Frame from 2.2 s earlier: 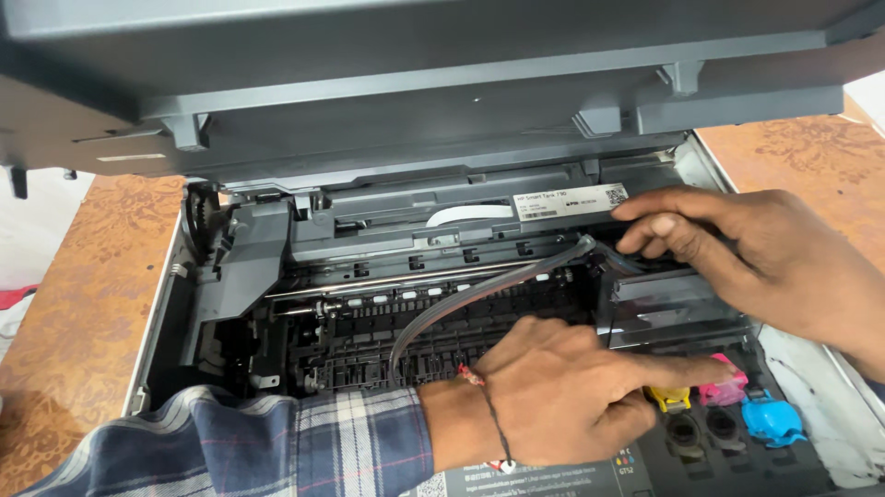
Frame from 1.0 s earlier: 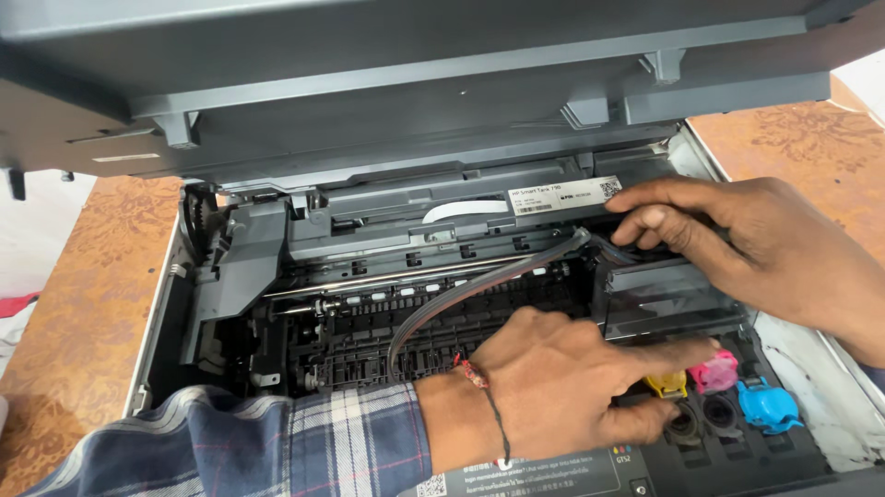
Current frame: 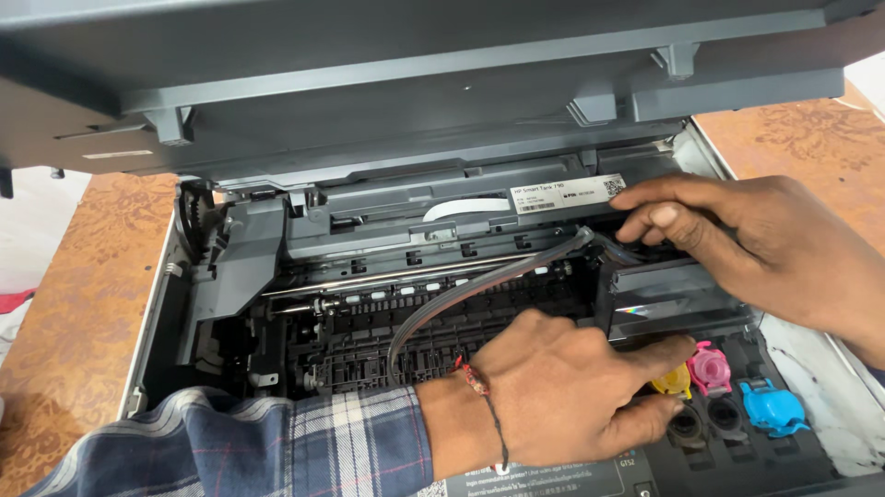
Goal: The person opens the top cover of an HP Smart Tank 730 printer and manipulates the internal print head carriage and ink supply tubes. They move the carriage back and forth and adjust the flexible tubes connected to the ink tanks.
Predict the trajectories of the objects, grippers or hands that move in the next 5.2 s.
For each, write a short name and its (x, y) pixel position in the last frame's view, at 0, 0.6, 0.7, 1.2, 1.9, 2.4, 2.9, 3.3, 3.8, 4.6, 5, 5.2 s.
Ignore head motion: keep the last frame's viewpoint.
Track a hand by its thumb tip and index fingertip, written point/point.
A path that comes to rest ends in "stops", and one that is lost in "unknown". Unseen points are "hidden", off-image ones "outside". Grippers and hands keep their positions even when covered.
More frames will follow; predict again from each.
yellow ink tank cap: (672, 380) (669, 375) (669, 375) (669, 375) (669, 375) (669, 375) (665, 362) (664, 367) (663, 374) stops
left hand: (664, 413)/(678, 349) (668, 413)/(659, 324) (672, 416)/(654, 333) (664, 415)/(651, 347) (670, 418)/(644, 352) (667, 419)/(633, 365) (668, 408)/(689, 366) (665, 411)/(683, 371) (657, 393)/(650, 369) (683, 401)/(694, 396) (669, 395)/(686, 377) (682, 382)/(691, 369)

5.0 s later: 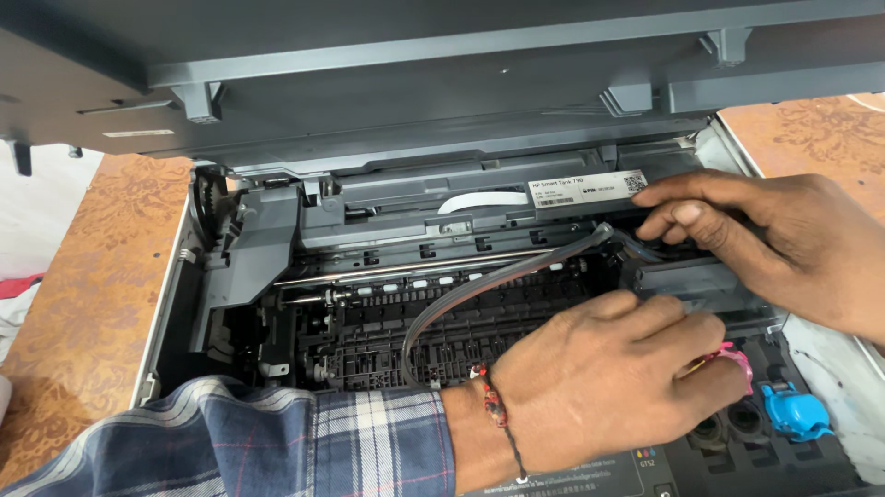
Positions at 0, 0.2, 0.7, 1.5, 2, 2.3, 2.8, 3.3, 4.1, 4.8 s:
left hand: (693, 396)/(711, 378) (706, 383)/(716, 370) (691, 394)/(730, 371) (714, 400)/(753, 385) (706, 405)/(725, 396) (696, 411)/(732, 401) (699, 406)/(740, 387) (712, 402)/(773, 379) (707, 389)/(769, 382) (709, 438)/(734, 347)

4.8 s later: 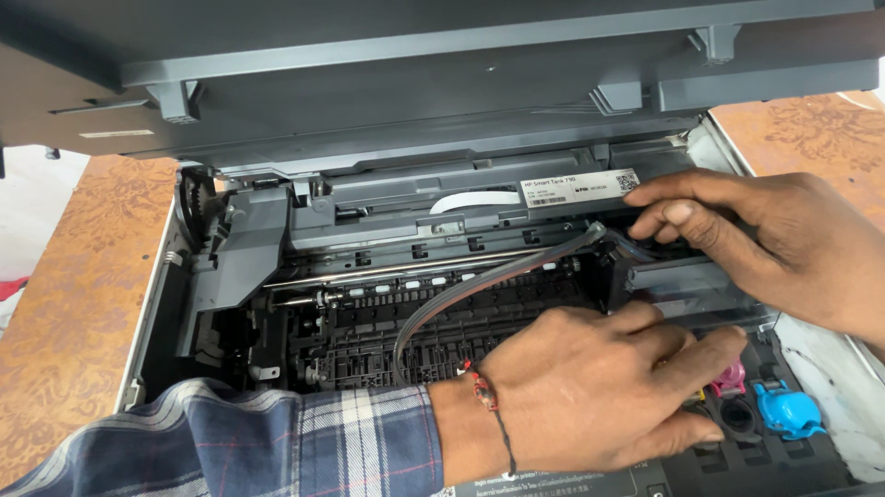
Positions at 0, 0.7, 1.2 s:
yellow ink tank cap: (696, 393) (683, 378) (676, 368)
left hand: (697, 431)/(721, 341) (704, 391)/(715, 373) (668, 399)/(715, 370)

